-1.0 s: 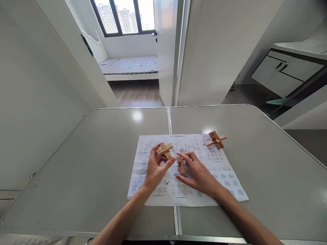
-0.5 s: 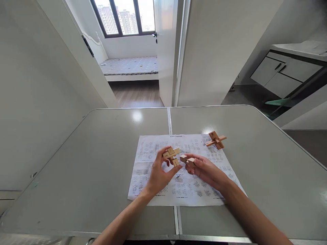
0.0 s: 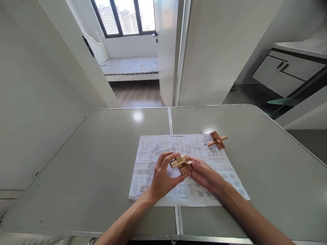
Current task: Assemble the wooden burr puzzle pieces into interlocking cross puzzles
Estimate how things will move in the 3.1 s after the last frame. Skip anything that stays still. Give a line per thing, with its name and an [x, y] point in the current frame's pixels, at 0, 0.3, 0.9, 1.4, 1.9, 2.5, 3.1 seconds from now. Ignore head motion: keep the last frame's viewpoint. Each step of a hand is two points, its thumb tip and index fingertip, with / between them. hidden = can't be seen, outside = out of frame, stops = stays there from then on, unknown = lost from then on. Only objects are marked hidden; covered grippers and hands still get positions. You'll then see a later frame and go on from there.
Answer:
light wooden burr puzzle: [180, 163] [181, 166] [181, 164] [184, 170] [185, 171] [185, 159] [204, 145]
left hand: [188, 174]/[180, 155] [187, 174]/[181, 158] [189, 177]/[179, 156] [193, 190]/[185, 162] [193, 190]/[186, 162] [185, 171]/[178, 147] [178, 166]/[181, 160]
right hand: [191, 161]/[179, 161] [189, 163]/[181, 162] [193, 157]/[182, 158] [189, 169]/[188, 174] [189, 169]/[194, 180] [191, 157]/[194, 173] [204, 143]/[200, 148]

